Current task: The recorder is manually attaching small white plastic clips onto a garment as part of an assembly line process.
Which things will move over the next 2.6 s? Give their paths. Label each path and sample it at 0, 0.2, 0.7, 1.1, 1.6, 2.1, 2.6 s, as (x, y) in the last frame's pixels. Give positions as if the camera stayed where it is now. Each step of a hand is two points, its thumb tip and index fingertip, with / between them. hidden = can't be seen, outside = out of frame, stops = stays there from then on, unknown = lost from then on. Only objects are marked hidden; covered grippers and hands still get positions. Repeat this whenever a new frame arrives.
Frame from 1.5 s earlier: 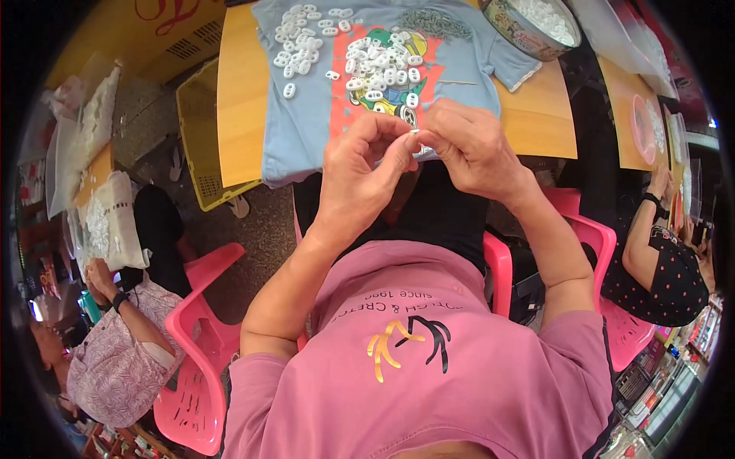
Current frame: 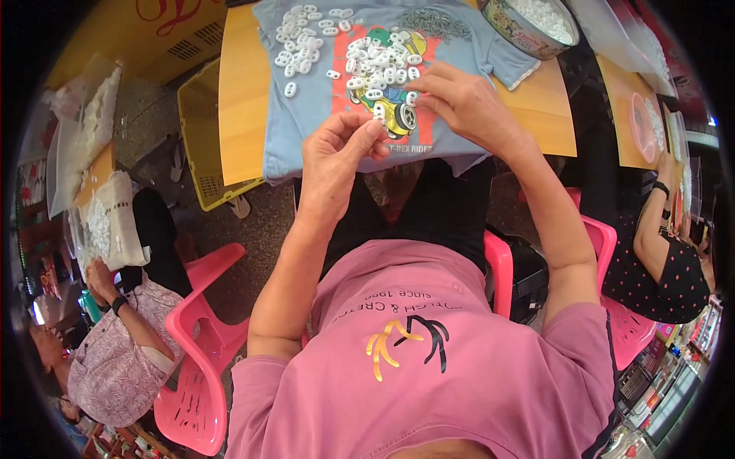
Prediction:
white oval plastic clip: (379, 112) (379, 112) (403, 105) (413, 102) stops
white oval plastic clip: (411, 99) (415, 101) (434, 92) (432, 96) (428, 91) (424, 92) (421, 93)
left hand: (378, 124)/(379, 123) (374, 121)/(376, 119) (402, 107)/(402, 108) (411, 106)/(410, 107) stops
right hand: (423, 100)/(419, 90) (424, 101)/(419, 87) (449, 94)/(432, 88) (448, 97)/(434, 85) (439, 100)/(435, 83) (434, 103)/(431, 84) (431, 104)/(430, 88)

